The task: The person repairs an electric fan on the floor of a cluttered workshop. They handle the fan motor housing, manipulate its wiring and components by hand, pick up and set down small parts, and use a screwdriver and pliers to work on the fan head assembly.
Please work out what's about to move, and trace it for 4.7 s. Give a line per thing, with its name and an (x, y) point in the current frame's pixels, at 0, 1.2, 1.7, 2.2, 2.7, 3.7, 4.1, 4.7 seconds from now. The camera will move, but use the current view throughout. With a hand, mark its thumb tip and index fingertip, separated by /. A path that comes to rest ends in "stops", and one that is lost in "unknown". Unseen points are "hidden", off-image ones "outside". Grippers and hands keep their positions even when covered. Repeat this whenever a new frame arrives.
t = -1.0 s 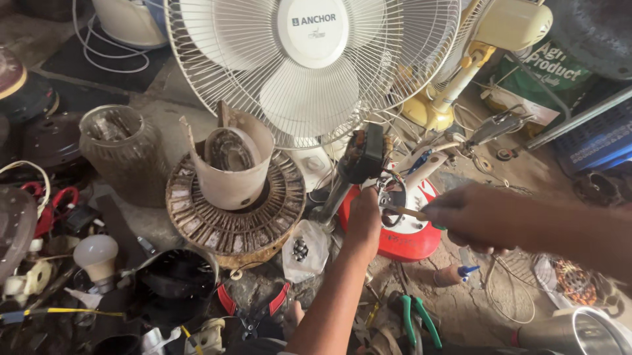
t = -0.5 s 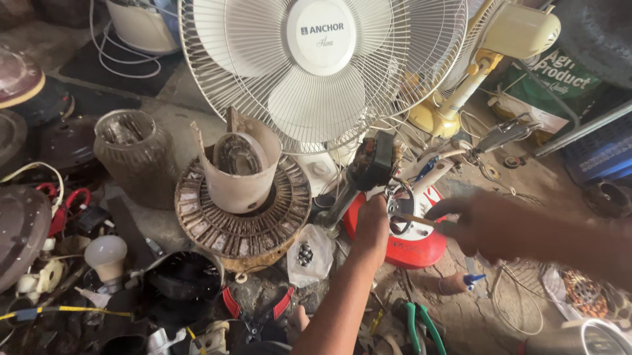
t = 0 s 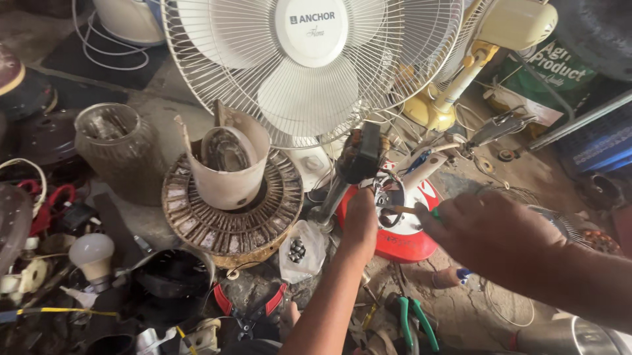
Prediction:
green-handled screwdriver: (419, 211) (432, 211) (431, 210) (426, 207) (428, 205) (431, 208) (424, 206) (437, 215)
left hand: (368, 191)/(385, 197) (360, 184)/(383, 181) (354, 184)/(370, 179) (360, 192)/(376, 196) (363, 192)/(380, 197) (361, 190)/(378, 196) (359, 192)/(375, 198) (363, 190)/(383, 192)
right hand: (452, 238)/(430, 214) (448, 231)/(433, 210) (470, 231)/(446, 214) (444, 231)/(426, 209) (451, 232)/(437, 206) (453, 216)/(444, 203) (461, 230)/(441, 209) (450, 222)/(442, 211)

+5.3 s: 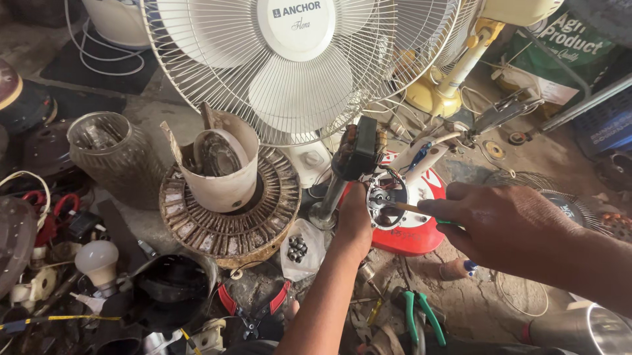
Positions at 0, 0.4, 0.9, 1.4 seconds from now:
green-handled screwdriver: (423, 211) (425, 206) (411, 236) (400, 257)
left hand: (362, 181)/(386, 180) (361, 177)/(387, 177) (359, 173)/(387, 175) (349, 181)/(373, 179)
right hand: (442, 230)/(415, 206) (469, 238)/(439, 215) (463, 297)/(465, 262) (415, 191)/(398, 181)

